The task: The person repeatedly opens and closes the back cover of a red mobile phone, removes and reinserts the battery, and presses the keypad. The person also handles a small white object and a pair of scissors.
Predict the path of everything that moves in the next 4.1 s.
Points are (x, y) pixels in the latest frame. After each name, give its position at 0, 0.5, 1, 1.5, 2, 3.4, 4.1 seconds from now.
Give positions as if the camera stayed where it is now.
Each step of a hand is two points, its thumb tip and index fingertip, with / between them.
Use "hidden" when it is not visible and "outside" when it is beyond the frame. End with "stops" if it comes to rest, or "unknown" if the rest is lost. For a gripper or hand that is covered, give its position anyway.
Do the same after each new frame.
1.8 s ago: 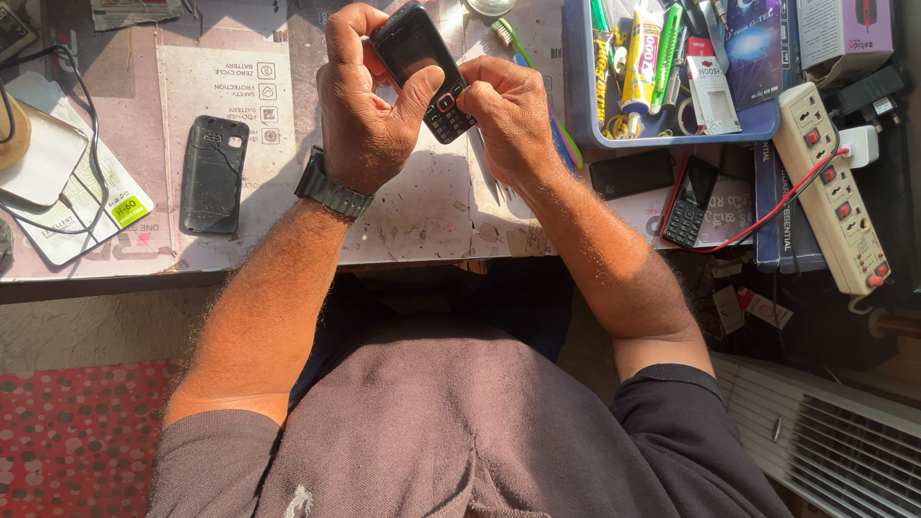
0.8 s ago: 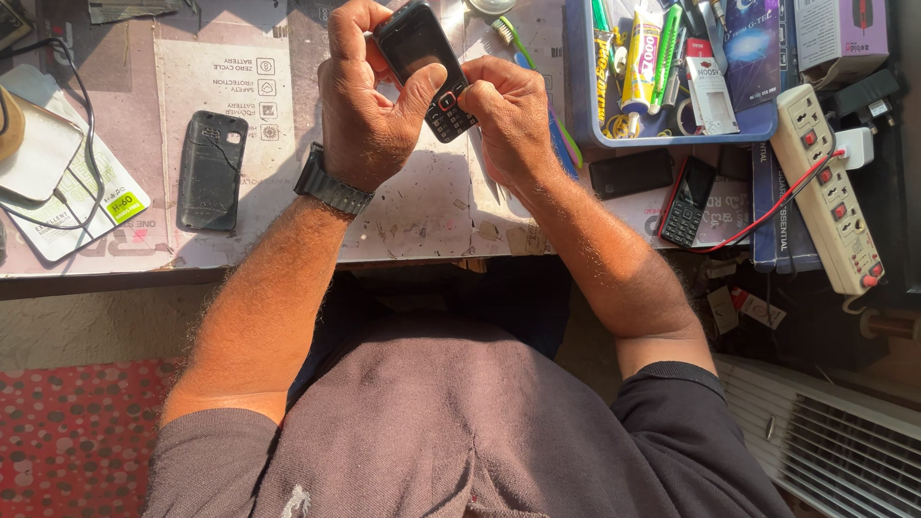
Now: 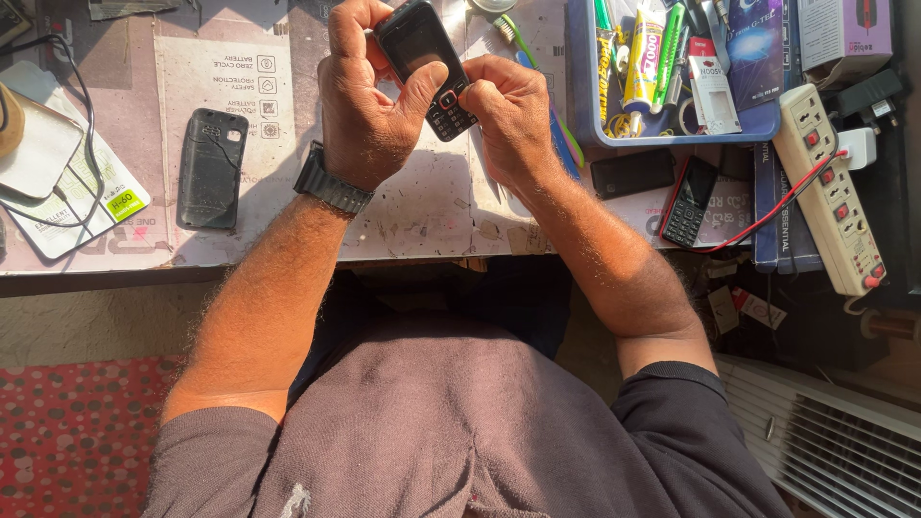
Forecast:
left hand: (442, 65)/(399, 24) (442, 67)/(396, 20) (443, 67)/(397, 21) (442, 67)/(397, 25) (442, 66)/(396, 24) (434, 62)/(390, 22) (429, 49)/outside
right hand: (464, 93)/(443, 81) (464, 93)/(443, 82) (463, 93)/(443, 83) (464, 94)/(443, 85) (463, 94)/(441, 82) (485, 73)/(447, 78) (456, 71)/(433, 65)

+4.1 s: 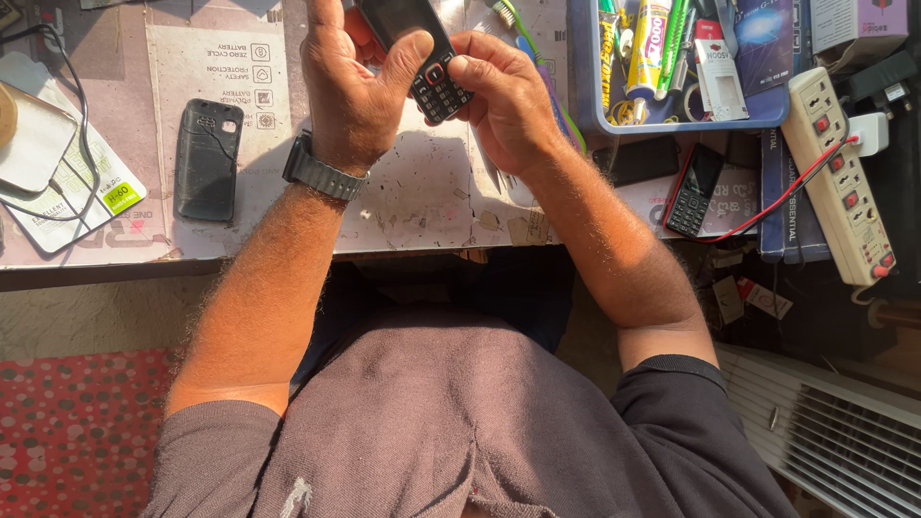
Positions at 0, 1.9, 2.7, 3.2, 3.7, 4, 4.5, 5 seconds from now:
red and black keypad phone: (414, 50) hidden hidden (404, 30) (422, 61) (427, 73) stops
red phone battery: hidden (530, 126) (478, 116) stops
red phone battery: hidden (547, 175) (567, 170) (493, 52) (440, 49) (430, 71) (436, 96) (436, 97)
right hand: (456, 57)/(432, 51) (503, 144)/(524, 121) (559, 178)/(569, 162) (526, 26)/outside (452, 54)/(465, 11) (432, 76)/(446, 30) (445, 108)/(455, 60) (449, 113)/(455, 64)

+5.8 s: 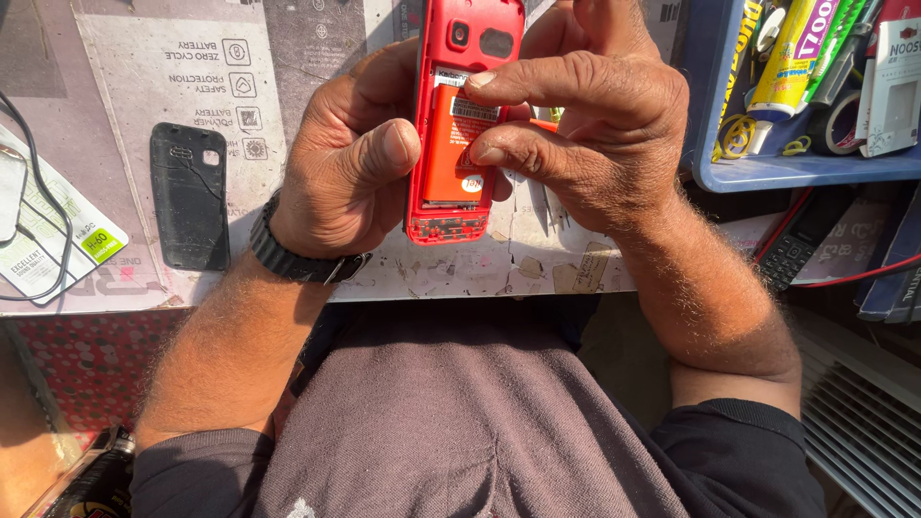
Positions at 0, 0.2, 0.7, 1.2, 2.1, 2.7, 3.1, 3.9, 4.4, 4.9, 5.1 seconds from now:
red and black keypad phone: (460, 115) (461, 114) (457, 113) (452, 80) (436, 43) (447, 47) (452, 41) (455, 50) (454, 36) (453, 46) (453, 46)
red phone battery: (459, 144) (457, 147) (456, 151) (457, 99) hidden hidden hidden hidden hidden hidden hidden
left hand: (388, 142)/(466, 74) (388, 142)/(462, 65) (386, 140)/(456, 63) (387, 91)/(453, 21) (442, 39)/outside (455, 54)/(357, 17) (462, 44)/(365, 10) (458, 54)/outside (463, 49)/outside (464, 51)/(365, 8) (466, 51)/(369, 10)
right hand: (472, 170)/(488, 92) (471, 172)/(484, 96) (466, 176)/(478, 98) (427, 193)/(465, 46) (484, 88)/(464, 38) (497, 83)/(483, 66) stops

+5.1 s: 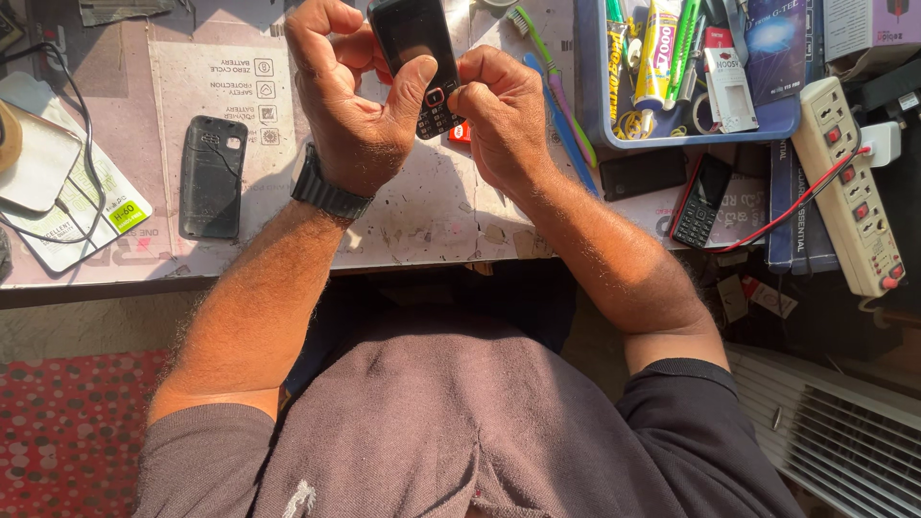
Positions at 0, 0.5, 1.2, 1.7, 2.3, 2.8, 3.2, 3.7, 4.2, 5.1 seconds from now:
red and black keypad phone: (419, 63) (419, 60) (421, 60) (421, 62) (423, 66) (423, 65) (421, 61) (408, 59) (409, 65) (398, 48)
left hand: (428, 62)/(362, 27) (427, 64)/(360, 22) (428, 65)/(361, 24) (429, 64)/(363, 24) (430, 66)/(361, 20) (430, 63)/(360, 20) (431, 61)/(361, 18) (405, 43)/outside (409, 47)/outside (401, 38)/outside
right hand: (455, 96)/(444, 85) (457, 98)/(450, 87) (457, 97)/(450, 86) (458, 98)/(452, 86) (462, 98)/(455, 87) (463, 97)/(454, 90) (460, 98)/(453, 88) (478, 82)/(430, 73) (444, 106)/(418, 82) (452, 68)/(418, 59)

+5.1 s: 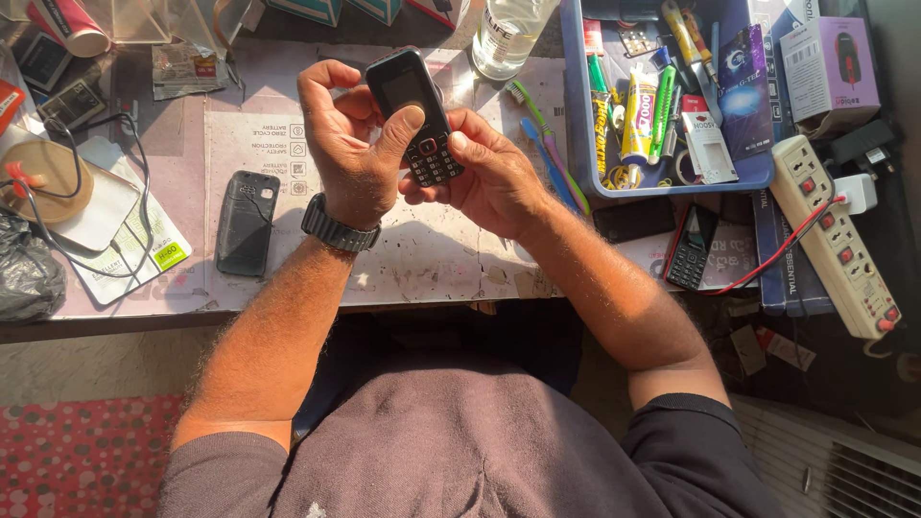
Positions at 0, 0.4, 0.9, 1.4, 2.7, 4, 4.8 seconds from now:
red and black keypad phone: (413, 118) (423, 115) (421, 130) (426, 137) (434, 132) stops
left hand: (416, 110)/(357, 76) (417, 111)/(415, 92) (417, 114)/(414, 108) (431, 124)/(420, 122) (408, 137)/(421, 119) stops
right hand: (459, 134)/(430, 126) (466, 134)/(443, 127) (459, 159)/(436, 137) (458, 160)/(443, 148) (461, 164)/(438, 124) stops

